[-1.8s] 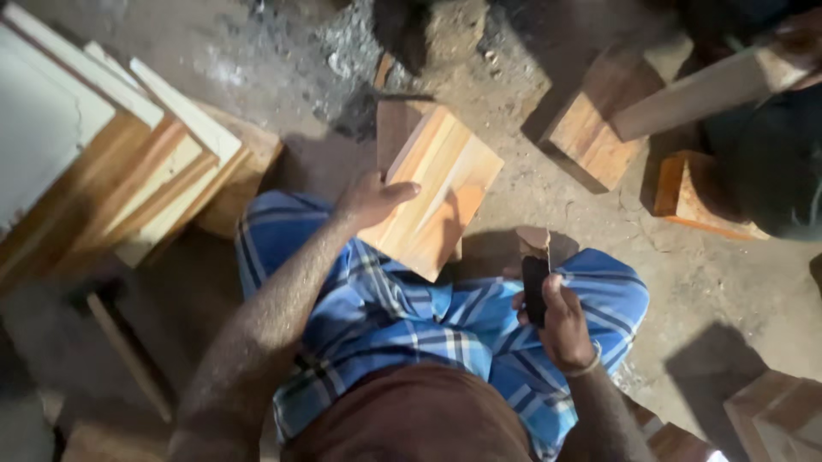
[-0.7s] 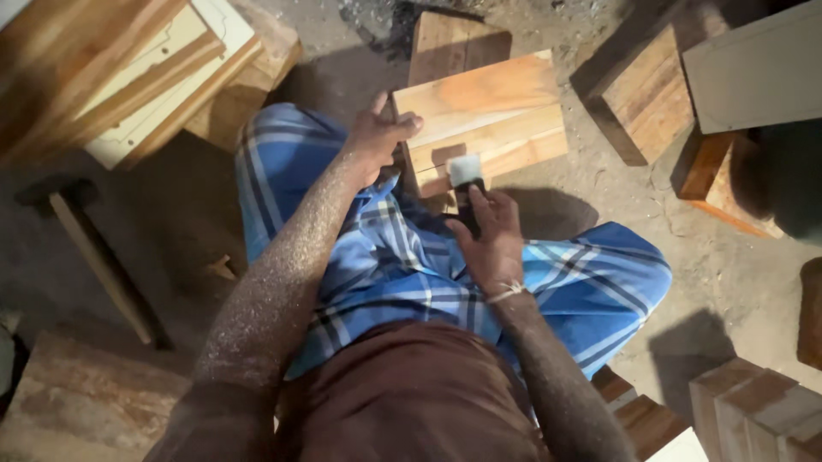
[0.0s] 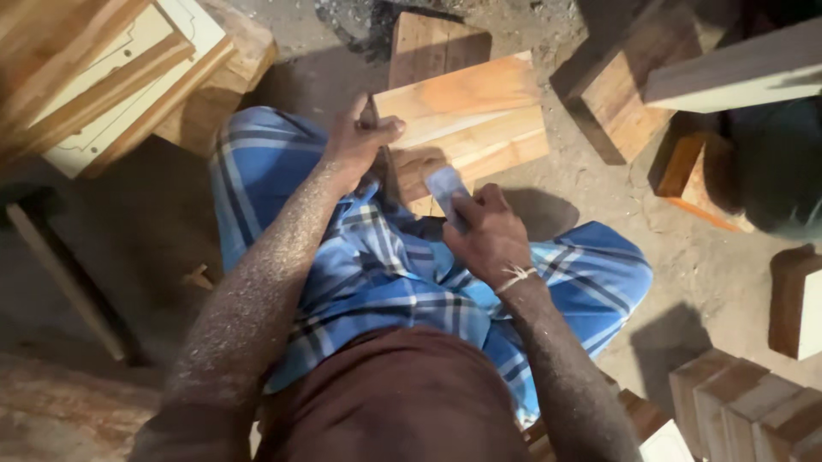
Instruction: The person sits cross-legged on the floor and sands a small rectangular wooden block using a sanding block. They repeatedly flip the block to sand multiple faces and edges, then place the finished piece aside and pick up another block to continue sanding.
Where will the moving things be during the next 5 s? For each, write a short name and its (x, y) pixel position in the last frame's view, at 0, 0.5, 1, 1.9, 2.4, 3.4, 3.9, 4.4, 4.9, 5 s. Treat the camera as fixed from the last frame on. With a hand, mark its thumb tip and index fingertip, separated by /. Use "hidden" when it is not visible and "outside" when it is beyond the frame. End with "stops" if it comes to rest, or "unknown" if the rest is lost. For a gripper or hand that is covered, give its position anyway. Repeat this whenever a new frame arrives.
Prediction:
rectangular wooden block with one white face: (460, 127) (448, 129) (447, 127) (445, 131) (446, 136) (448, 141) (449, 141) (453, 144) (459, 139) (458, 139)
metal scraper with black grip: (452, 199) (519, 159) (513, 149) (421, 227) (437, 229) (521, 183) (509, 181) (555, 195) (416, 207) (436, 183)
left hand: (401, 127)/(389, 108) (388, 129)/(360, 103) (391, 128)/(377, 115) (388, 128)/(377, 106) (388, 129)/(378, 117) (385, 123)/(376, 112) (385, 129)/(374, 121) (382, 122)/(373, 118) (392, 120)/(383, 119) (392, 120)/(381, 120)
right hand: (448, 218)/(457, 191) (512, 187)/(523, 163) (485, 163)/(499, 166) (414, 255)/(431, 227) (434, 261)/(438, 224) (508, 217)/(524, 188) (528, 201)/(514, 181) (541, 222)/(554, 193) (412, 229)/(421, 199) (429, 213)/(441, 186)

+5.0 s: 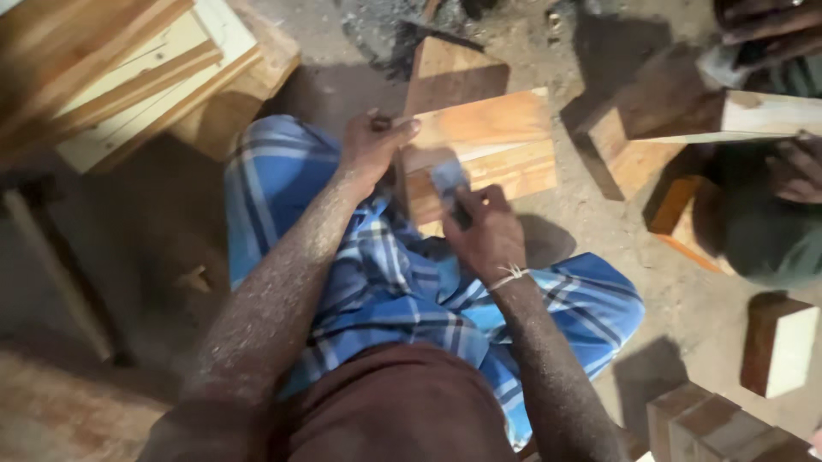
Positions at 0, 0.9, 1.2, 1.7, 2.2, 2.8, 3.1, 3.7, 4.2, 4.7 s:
metal scraper with black grip: (453, 193) (551, 173) (440, 188) (587, 141) (571, 132) (551, 119) (545, 70) (505, 267) (532, 255) (542, 228)
left hand: (414, 127)/(401, 126) (411, 131)/(400, 126) (411, 130)/(398, 126) (396, 133)/(409, 113) (506, 260)/(483, 179) (468, 186)/(446, 139) (464, 182)/(442, 144) (471, 169)/(446, 126) (534, 145)/(481, 50) (461, 205)/(476, 206)
right hand: (444, 222)/(457, 196) (550, 191)/(562, 170) (416, 206)/(441, 198) (599, 162)/(595, 145) outside (535, 146)/(552, 107) (537, 113)/(538, 82) (509, 309)/(507, 285) (519, 284)/(538, 260) (533, 257)/(547, 222)

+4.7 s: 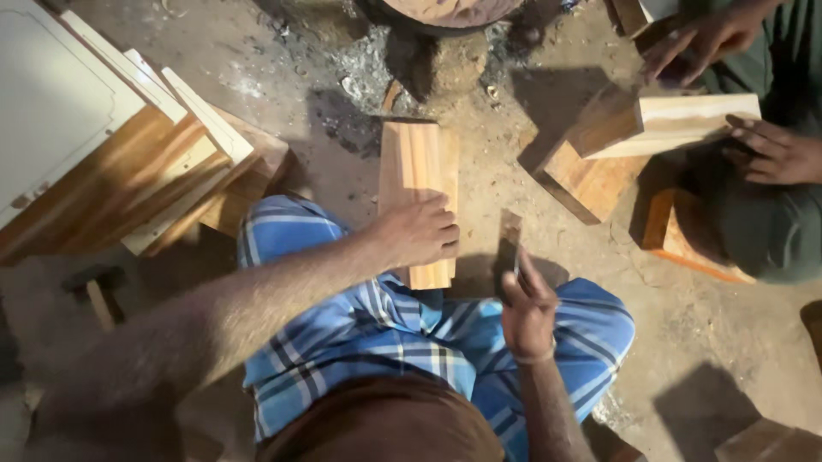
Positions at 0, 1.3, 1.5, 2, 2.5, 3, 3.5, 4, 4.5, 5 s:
rectangular wooden block with one white face: (425, 203) (430, 207) (405, 200) (405, 158) (426, 156) (426, 157) (417, 166) stops
metal scraper with black grip: (507, 252) (511, 253) (511, 92) (489, 112) (467, 131) (473, 178) (526, 265) (492, 185) (441, 94) (490, 194)
left hand: (433, 244)/(448, 243) (449, 153)/(410, 90) (431, 130)/(396, 67) (471, 227)/(444, 153) (429, 241)/(414, 140) (418, 234)/(411, 143) (445, 160)/(421, 76) (403, 199)/(421, 159) (393, 219)/(408, 163) (406, 238)/(403, 166)
right hand: (505, 278)/(512, 245) (507, 283)/(509, 263) (519, 132)/(518, 107) (452, 4)/(462, 18) (480, 183)/(478, 151) (497, 224)/(475, 190) (523, 297)/(528, 269) (496, 215)/(498, 185) (470, 139)/(449, 113) (514, 241)/(502, 215)

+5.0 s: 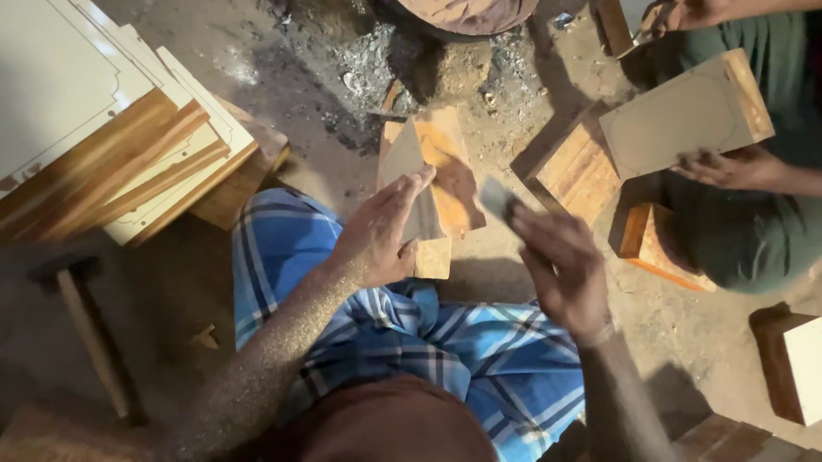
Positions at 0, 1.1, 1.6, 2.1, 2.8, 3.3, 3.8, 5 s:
rectangular wooden block with one white face: (434, 173) (431, 173) (432, 174) (423, 174) (399, 185) (404, 186) (396, 180) (432, 160)
metal scraper with black grip: (502, 204) (466, 255) (522, 234) (527, 249) (466, 255) (480, 271) (488, 262) (523, 291)
left hand: (413, 242)/(418, 173) (441, 250)/(416, 171) (436, 250)/(418, 172) (421, 231)/(415, 175) (425, 225)/(446, 198) (430, 219)/(449, 197) (412, 217)/(442, 194) (398, 208)/(387, 143)
right hand: (522, 251)/(514, 225) (457, 311)/(468, 273) (566, 269)/(524, 244) (531, 288)/(530, 250) (458, 280)/(468, 252) (468, 284)/(477, 262) (485, 303)/(489, 278) (534, 305)/(527, 282)

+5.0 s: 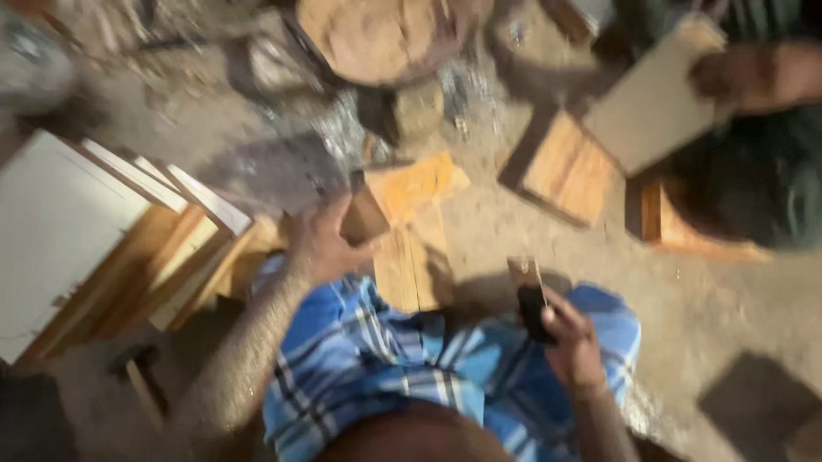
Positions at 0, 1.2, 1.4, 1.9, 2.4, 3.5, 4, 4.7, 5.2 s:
rectangular wooden block with one white face: (398, 195) (414, 235) (407, 228) (406, 223) (409, 220) (404, 226) (396, 232) stops
metal scraper with black grip: (530, 299) (433, 94) (416, 59) (428, 160) (431, 213) (488, 303) (507, 261) (434, 194) (399, 149)
left hand: (376, 246)/(355, 191) (426, 189)/(376, 180) (402, 182)/(376, 171) (379, 176)/(365, 168) (378, 176)/(366, 170) (424, 214)/(378, 167) (397, 243)/(415, 224) (374, 278)/(375, 225) (368, 279)/(370, 226)
right hand: (544, 312)/(534, 290) (400, 67)/(404, 65) (436, 77)/(433, 64) (442, 190)/(430, 165) (457, 240)/(436, 220) (499, 340)/(491, 317) (501, 273)/(500, 251) (440, 223)/(436, 201) (417, 180)/(402, 166)

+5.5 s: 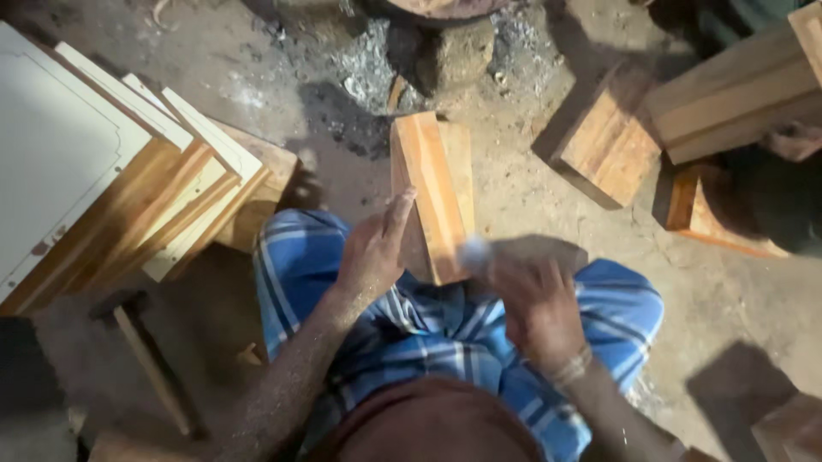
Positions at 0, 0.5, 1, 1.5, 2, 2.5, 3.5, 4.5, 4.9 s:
rectangular wooden block with one white face: (429, 198) (424, 196) (463, 198) (466, 199) (466, 198) (472, 178) (440, 205) stops
metal scraper with black grip: (482, 258) (527, 290) (550, 247) (526, 154) (519, 279) (601, 161) (515, 147) (522, 266) (469, 155)
left hand: (396, 250)/(407, 194) (442, 128)/(398, 78) (494, 262)/(458, 221) (476, 286)/(445, 200) (460, 282)/(436, 207) (478, 213)/(522, 125) (423, 272)/(435, 226) (456, 287)/(421, 214) (452, 268)/(424, 219)
right hand: (508, 300)/(487, 271) (532, 330)/(533, 310) (542, 281)/(553, 247) (524, 196)/(521, 163) (532, 317)/(517, 292) (612, 212)/(617, 176) (541, 165)/(523, 136) (549, 310)/(537, 285) (486, 192)/(478, 162)

